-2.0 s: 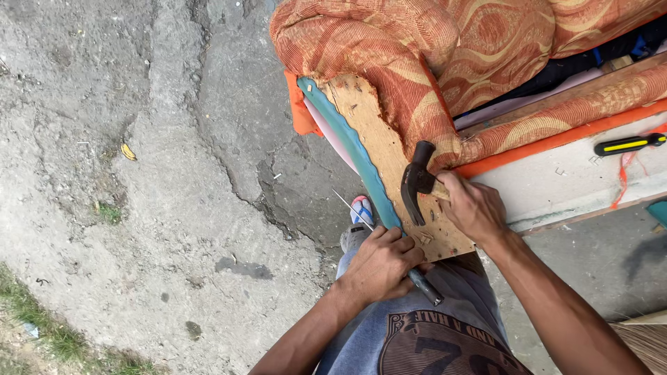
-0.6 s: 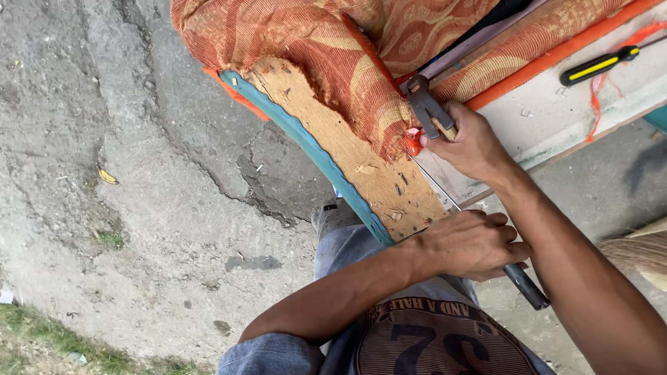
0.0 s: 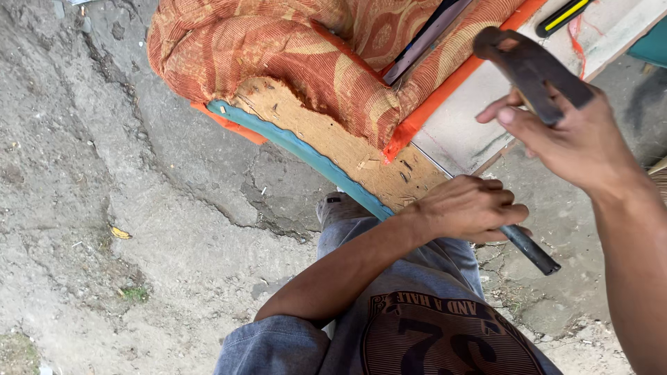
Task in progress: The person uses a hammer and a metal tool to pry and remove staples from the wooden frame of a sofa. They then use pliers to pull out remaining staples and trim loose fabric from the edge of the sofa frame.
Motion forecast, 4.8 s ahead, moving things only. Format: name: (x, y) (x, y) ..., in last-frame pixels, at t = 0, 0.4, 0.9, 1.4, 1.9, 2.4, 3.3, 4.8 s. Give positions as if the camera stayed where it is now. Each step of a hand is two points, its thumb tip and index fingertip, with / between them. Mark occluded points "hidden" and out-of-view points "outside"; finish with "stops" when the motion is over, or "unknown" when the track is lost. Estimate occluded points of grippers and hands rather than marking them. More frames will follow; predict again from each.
claw hammer with wooden handle: (542, 83) (594, 186) (572, 224) (583, 216) (592, 194) (607, 170) (589, 215) outside
long screwdriver with dark handle: (488, 211) (493, 174) (482, 201) (485, 197) (486, 182) (489, 175) (476, 193) (514, 171)
left hand: (520, 235)/(506, 216) (525, 190)/(517, 182) (410, 171)/(413, 134) (376, 125)/(395, 113) (398, 129)/(409, 128) (398, 116)/(411, 111) (412, 118)/(413, 113) (579, 165)/(541, 180)
right hand: (504, 114)/(506, 112) (581, 203)/(589, 186) (535, 239)/(543, 236) (544, 239)/(550, 239) (553, 211)/(563, 202) (565, 198)/(575, 187) (532, 237)/(549, 226) outside

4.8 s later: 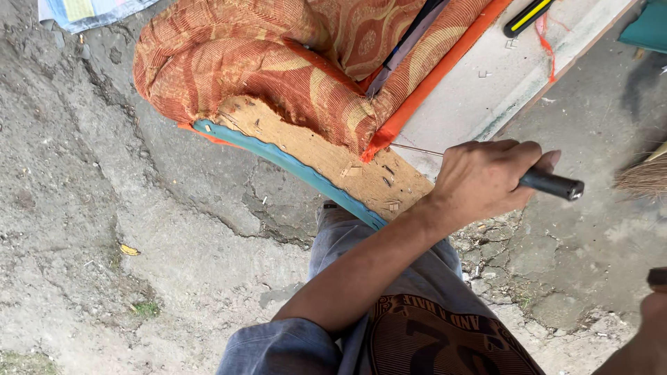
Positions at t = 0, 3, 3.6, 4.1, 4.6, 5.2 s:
claw hammer with wooden handle: (658, 281) (532, 176) (530, 193) (521, 199) (498, 179) (415, 129)
long screwdriver with dark handle: (490, 169) (497, 81) (393, 95) (322, 73) (266, 131) (275, 173)
left hand: (550, 160)/(517, 176) (505, 65)/(497, 49) (445, 16)/(426, 24) (294, 11)/(293, 19) (215, 101)/(241, 116) (221, 163)/(252, 172)
right hand: (666, 254)/(647, 255) (526, 181)/(511, 190) (526, 196)/(508, 202) (517, 204)/(499, 209) (493, 188)/(489, 198) (405, 159)/(407, 142)

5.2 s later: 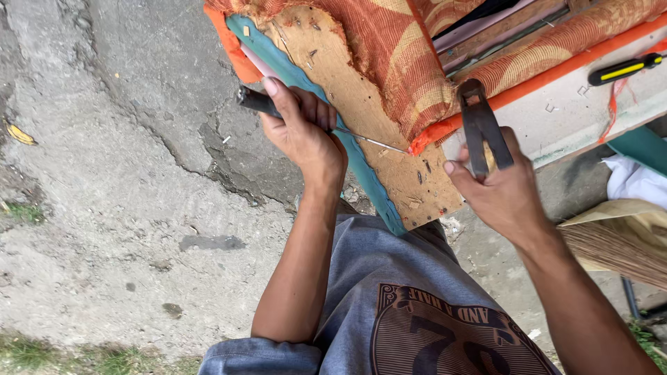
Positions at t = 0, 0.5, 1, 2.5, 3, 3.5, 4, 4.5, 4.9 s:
claw hammer with wooden handle: (483, 138) (448, 161) (470, 149) (326, 98) (541, 181) (430, 318) (336, 288) (349, 262) (347, 266)
long screwdriver with dark handle: (321, 124) (300, 149) (339, 131) (346, 123) (369, 127) (344, 91) (399, 52) (396, 71) (406, 81)
left hand: (265, 85)/(292, 111) (229, 130)/(257, 138) (289, 110)/(307, 118) (323, 107)/(323, 104) (388, 127)/(386, 123) (376, 135)/(395, 146) (413, 96)/(429, 95) (417, 133)/(431, 121) (422, 123)/(420, 125)
right hand: (456, 163)/(467, 147) (456, 156)/(459, 150) (468, 159)/(480, 149) (371, 121)/(388, 69) (529, 192)/(516, 181) (425, 317)/(415, 304) (333, 296)/(323, 274) (344, 265)/(341, 245) (345, 267)/(341, 250)

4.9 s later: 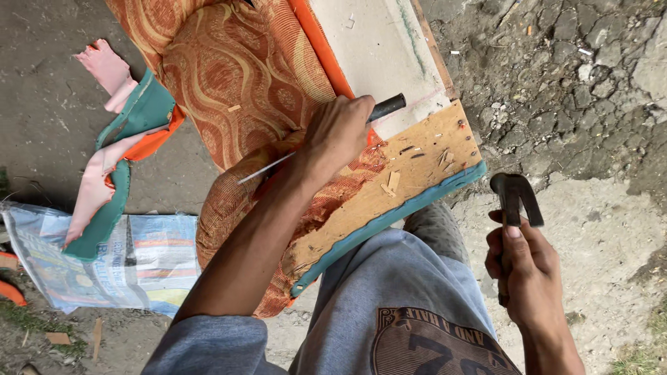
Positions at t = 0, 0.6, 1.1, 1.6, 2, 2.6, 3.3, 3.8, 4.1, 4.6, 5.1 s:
claw hammer with wooden handle: (514, 217) (513, 162) (526, 176) (558, 257) (511, 243) (538, 222) (542, 98) (532, 110) (557, 135) (534, 125) (554, 185)
long screwdriver with dark handle: (323, 140) (315, 154) (411, 207) (484, 212) (436, 214) (456, 202) (466, 137) (468, 142) (459, 145) (461, 152) (458, 176)
left hand: (361, 117)/(364, 118) (386, 155)/(363, 123) (450, 212)/(453, 205) (388, 182)/(396, 134) (342, 133)/(358, 126) (363, 131)/(362, 127) (375, 131)/(364, 131) (380, 130)/(369, 130) (374, 132)/(369, 129) (374, 124)/(369, 121) (379, 136)/(371, 111)
right hand: (513, 224)/(494, 215) (515, 171)/(497, 183) (506, 197)/(499, 192) (517, 267)/(524, 253) (486, 266)/(489, 247) (512, 243)/(513, 220) (531, 129)/(535, 115) (523, 132)/(538, 125) (559, 143)/(583, 121) (514, 142)/(518, 150) (526, 211)/(521, 180)

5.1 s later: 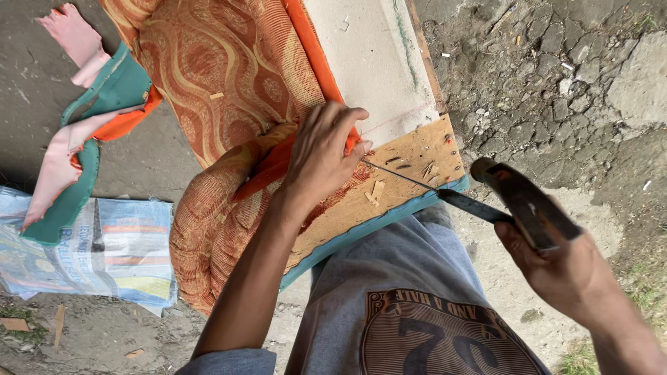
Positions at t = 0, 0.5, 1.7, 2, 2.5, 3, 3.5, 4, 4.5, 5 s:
claw hammer with wooden handle: (528, 210) (498, 280) (465, 351) (440, 322) (449, 312) (458, 348) (444, 320) (421, 303) (488, 259) (473, 246)
long screwdriver with dark handle: (440, 193) (429, 236) (395, 254) (394, 246) (397, 250) (398, 241) (393, 238) (381, 235) (370, 228) (367, 224)
left hand: (365, 146)/(359, 120) (444, 259)/(461, 258) (435, 258)/(411, 265) (436, 252)/(414, 259) (434, 245)/(418, 255) (431, 234)/(419, 250) (424, 233)/(409, 244) (397, 257)/(393, 237) (381, 248)/(375, 246) (367, 240)/(371, 246)
right hand: (500, 232)/(498, 202) (471, 288)/(474, 293) (476, 369)/(504, 340) (463, 344)/(467, 307) (474, 340)/(477, 299) (475, 374)/(478, 329) (466, 342)/(467, 310) (437, 319)/(429, 283) (496, 277)/(497, 249) (477, 263)/(477, 241)

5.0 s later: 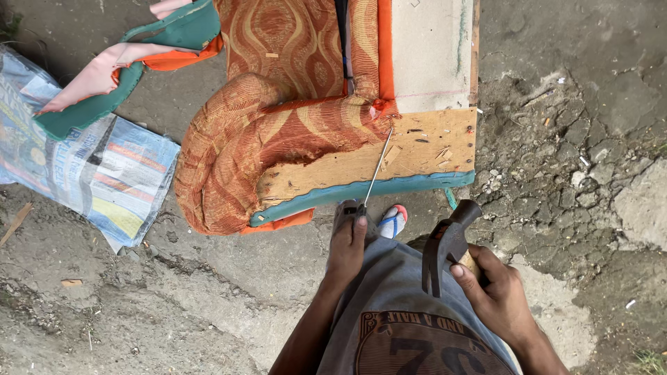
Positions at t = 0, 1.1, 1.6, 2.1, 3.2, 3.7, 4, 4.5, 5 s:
claw hammer with wooden handle: (456, 253) (456, 265) (462, 262) (450, 257) (455, 247) (457, 251) (460, 255) (456, 257) (411, 291)
long screwdriver with dark handle: (365, 204) (359, 206) (356, 206) (360, 207) (357, 220) (366, 226) (369, 225) (372, 214) (381, 207)
left hand: (360, 216)/(360, 228) (356, 221)/(367, 231) (351, 216)/(355, 222) (353, 217)/(354, 227) (354, 235)/(349, 224) (363, 249)/(360, 229) (368, 249)/(365, 228) (370, 236)/(372, 219) (380, 218)/(392, 213)
right hand: (455, 268)/(462, 251) (455, 280)/(461, 264) (460, 277)/(467, 265) (448, 271)/(455, 259) (453, 264)/(465, 253) (455, 269)/(464, 258) (458, 272)/(467, 259) (455, 275)/(466, 255) (415, 326)/(434, 291)

